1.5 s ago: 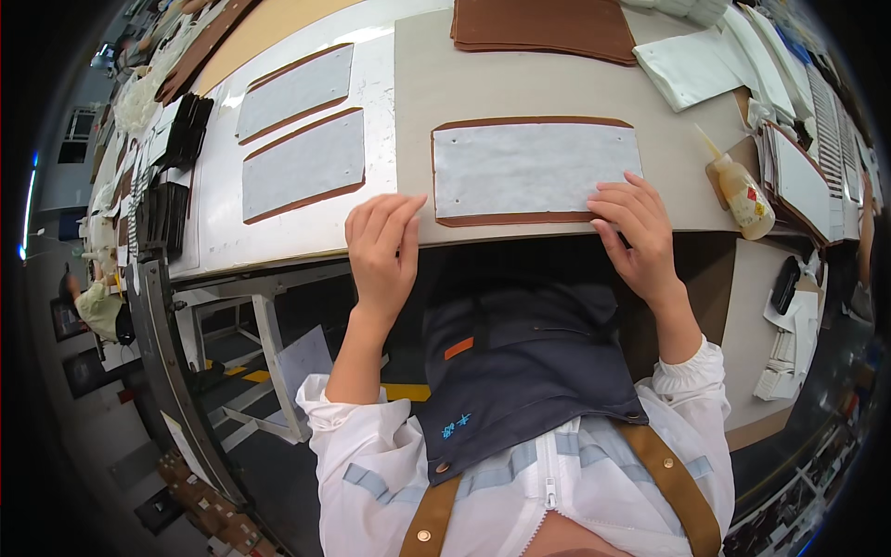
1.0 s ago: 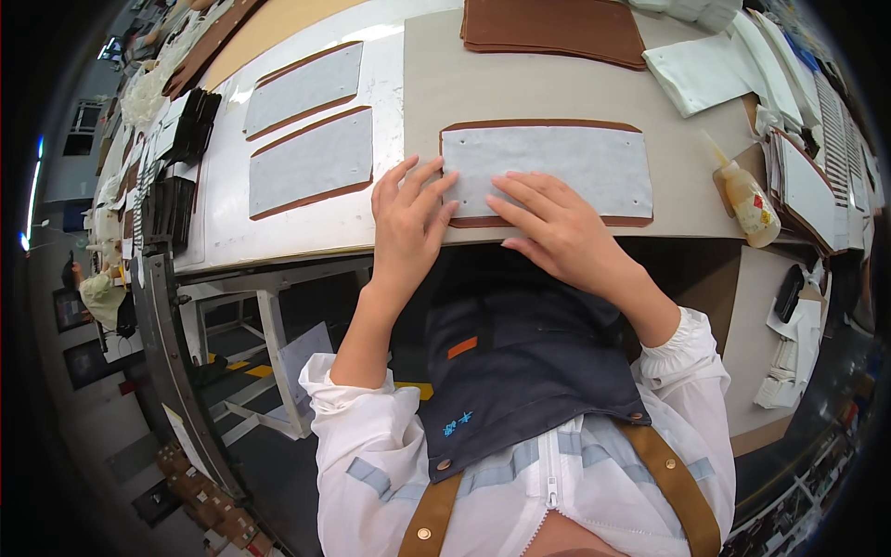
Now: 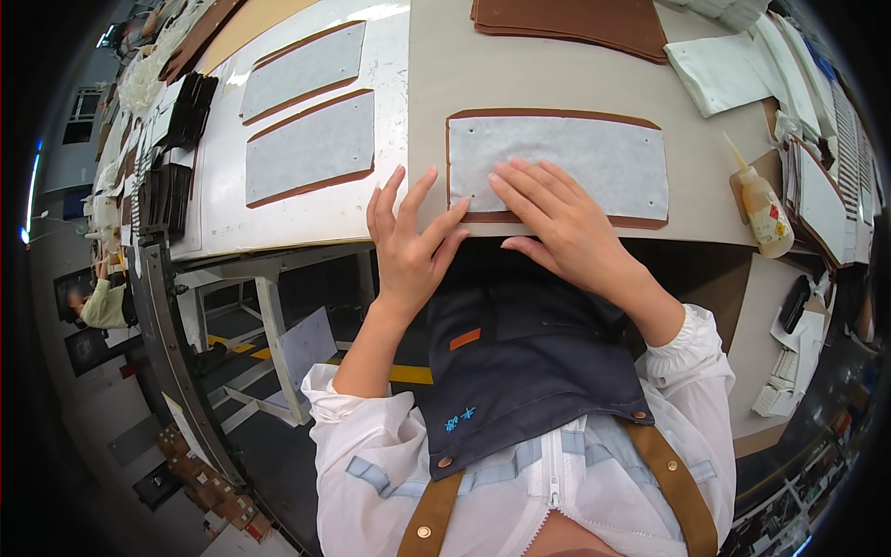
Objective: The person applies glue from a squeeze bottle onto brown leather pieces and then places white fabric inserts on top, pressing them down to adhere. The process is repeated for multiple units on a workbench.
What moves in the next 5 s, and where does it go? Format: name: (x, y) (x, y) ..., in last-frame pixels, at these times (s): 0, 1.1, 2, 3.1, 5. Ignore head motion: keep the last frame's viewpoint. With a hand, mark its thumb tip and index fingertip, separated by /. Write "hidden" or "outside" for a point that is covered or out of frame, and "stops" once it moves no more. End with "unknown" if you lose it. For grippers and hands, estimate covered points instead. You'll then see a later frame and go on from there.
left hand: (464, 230)/(465, 206) (483, 245)/(483, 196) (475, 214)/(475, 176) (422, 232)/(460, 198) (400, 200)/(406, 189)
right hand: (510, 248)/(497, 188) (544, 256)/(531, 192) (550, 231)/(541, 177) (497, 274)/(475, 194) (590, 222)/(604, 208)

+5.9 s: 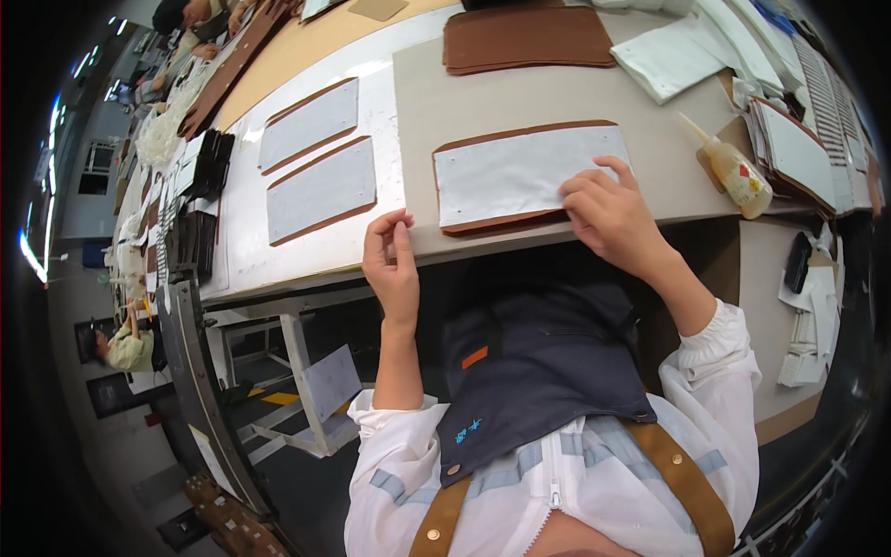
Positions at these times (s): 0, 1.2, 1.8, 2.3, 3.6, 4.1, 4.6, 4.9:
brown leather piece with white lining: (530, 175) (300, 128) stops
glue squeeze bottle: (737, 177) (737, 177) (736, 183) (726, 169) (734, 174) (706, 165) (703, 167) (709, 176)
left hand: (401, 226)/(404, 214) (246, 128)/(239, 131) (394, 118)/(383, 127) (392, 92)/(388, 97) (380, 82)/(377, 84) (370, 86)/(368, 87) (359, 91)/(357, 92) (349, 106)/(348, 106)
right hand: (578, 211)/(578, 209) (653, 189)/(649, 175) (744, 203)/(756, 196) (750, 176)/(751, 161) (770, 182)/(753, 163) (720, 162)/(733, 156) (716, 164)/(730, 158) (724, 175)/(738, 166)

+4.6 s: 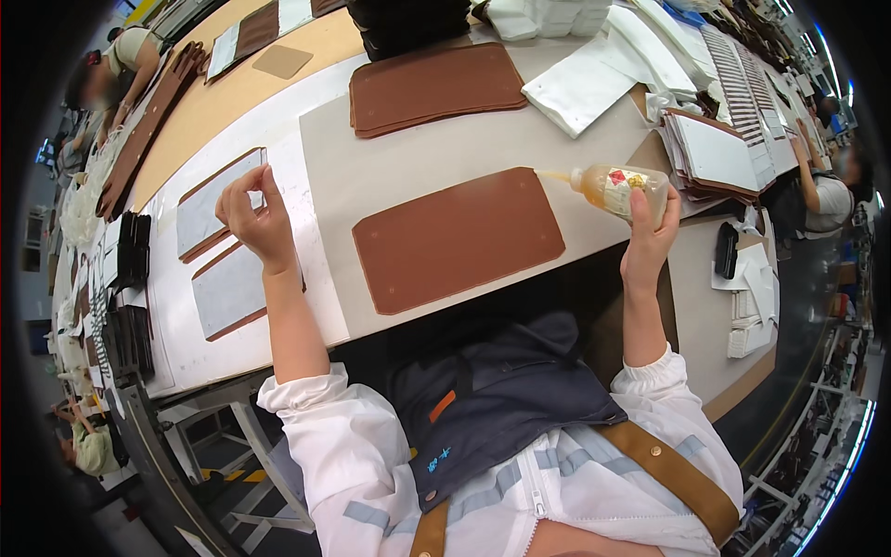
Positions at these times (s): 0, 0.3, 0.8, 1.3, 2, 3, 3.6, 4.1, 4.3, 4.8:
glue squeeze bottle: (622, 192) (630, 196) (624, 196) (624, 195) (613, 198) (487, 218) (421, 187) (412, 195) (421, 223) (628, 109)
left hand: (269, 168)/(268, 170) (261, 186)/(260, 186) (248, 188)/(245, 188) (245, 188)/(242, 189) (245, 187)/(242, 189) (252, 180)/(250, 180) (256, 173)/(251, 177) (258, 172)/(255, 176) (257, 176)/(252, 178) (249, 182)/(244, 182)
right hand: (637, 191)/(649, 179) (646, 199)/(658, 184) (634, 199)/(651, 184) (637, 195)/(650, 182) (619, 202)/(644, 182) (488, 231)/(526, 181) (436, 184)/(450, 127) (425, 194)/(426, 138) (436, 226)/(431, 167) (672, 100)/(634, 79)

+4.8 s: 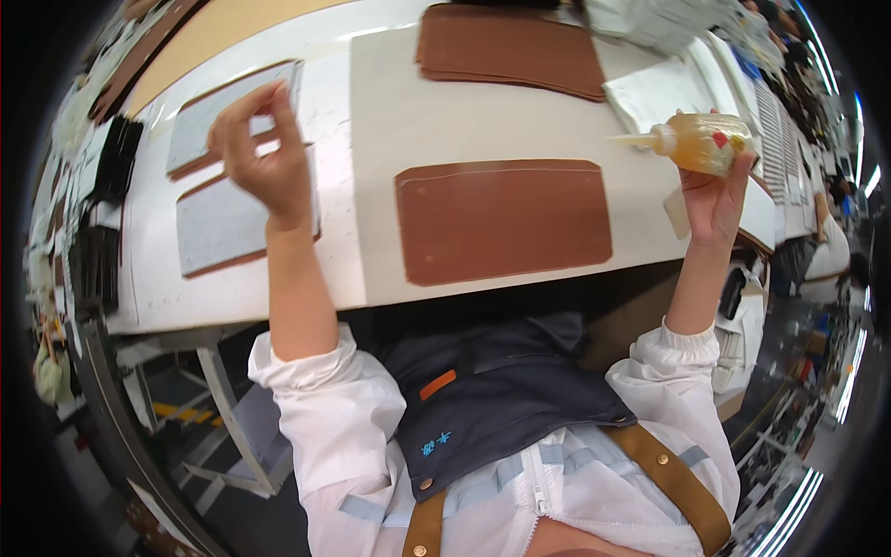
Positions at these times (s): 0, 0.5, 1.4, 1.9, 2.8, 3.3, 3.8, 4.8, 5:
glue squeeze bottle: (703, 143) (685, 156) (696, 230) (676, 307) (604, 314) (522, 312) (714, 223) (699, 231) (699, 231)
left hand: (286, 89)/(280, 88) (282, 89)/(277, 90) (272, 91)/(266, 90) (263, 92)/(257, 91) (271, 87)/(265, 89) (286, 83)/(280, 85) (287, 86)/(280, 85) (579, 128)/(588, 120) (610, 149)/(634, 131)
right hand: (748, 154)/(712, 117) (708, 154)/(707, 127) (730, 233)/(713, 197) (692, 322)/(709, 299) (601, 342)/(650, 300) (508, 347)/(570, 290) (740, 253)/(730, 222) (625, 126)/(627, 128) (632, 117)/(630, 124)

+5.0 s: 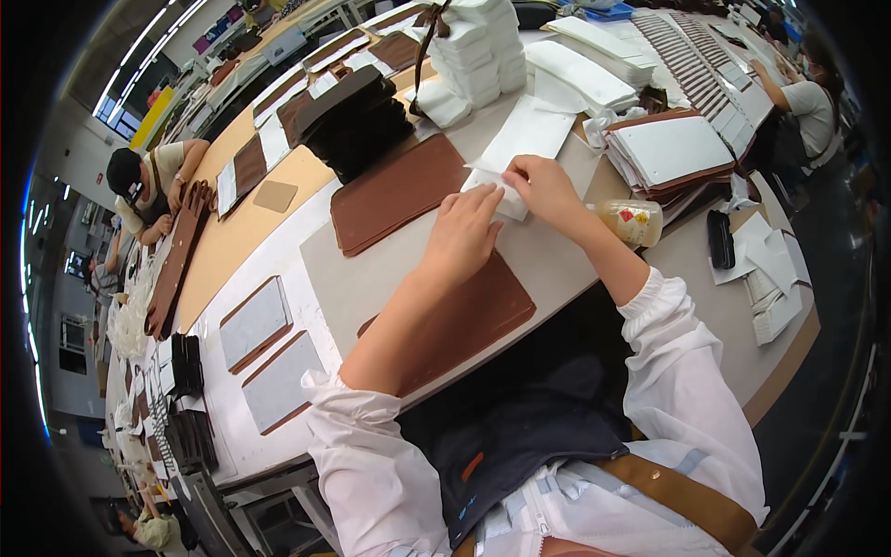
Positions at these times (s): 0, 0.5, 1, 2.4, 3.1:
white fabric insert: (522, 146) (617, 82) (426, 244) (451, 320) (452, 318)
left hand: (496, 221)/(503, 193) (534, 171)/(531, 149) (396, 203)/(415, 195) (389, 361)/(379, 344) (392, 358)/(378, 342)
right hand: (507, 176)/(512, 182) (629, 71)/(611, 71) (466, 226)/(483, 149) (506, 261)/(505, 257) (501, 258)/(503, 258)

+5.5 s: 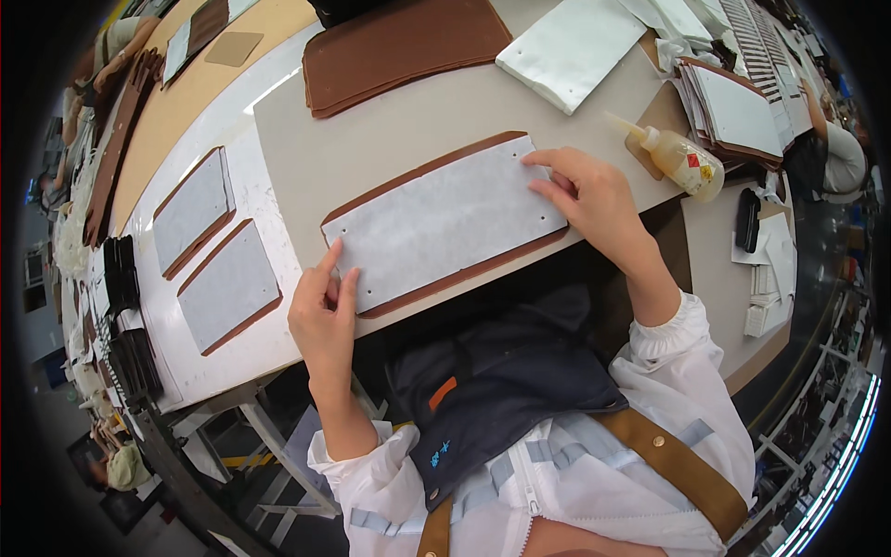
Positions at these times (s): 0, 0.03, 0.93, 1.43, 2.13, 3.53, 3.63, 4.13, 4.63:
brown leather piece: (445, 223) (445, 223) (445, 223) (445, 223) (445, 223) (445, 223) (445, 223) (443, 222) (415, 230)
white fabric insert: (445, 223) (446, 223) (444, 219) (444, 219) (444, 219) (444, 219) (444, 219) (445, 218) (418, 227)
left hand: (353, 273)/(337, 241) (354, 274)/(336, 242) (349, 270)/(331, 241) (344, 308)/(338, 267) (396, 327)/(373, 287) (392, 305)/(330, 257) (379, 320)/(329, 272) (342, 336)/(347, 315) (338, 287)/(329, 277)
right hand: (539, 185)/(534, 161) (539, 184)/(534, 160) (571, 205)/(569, 170) (470, 292)/(454, 212) unknown

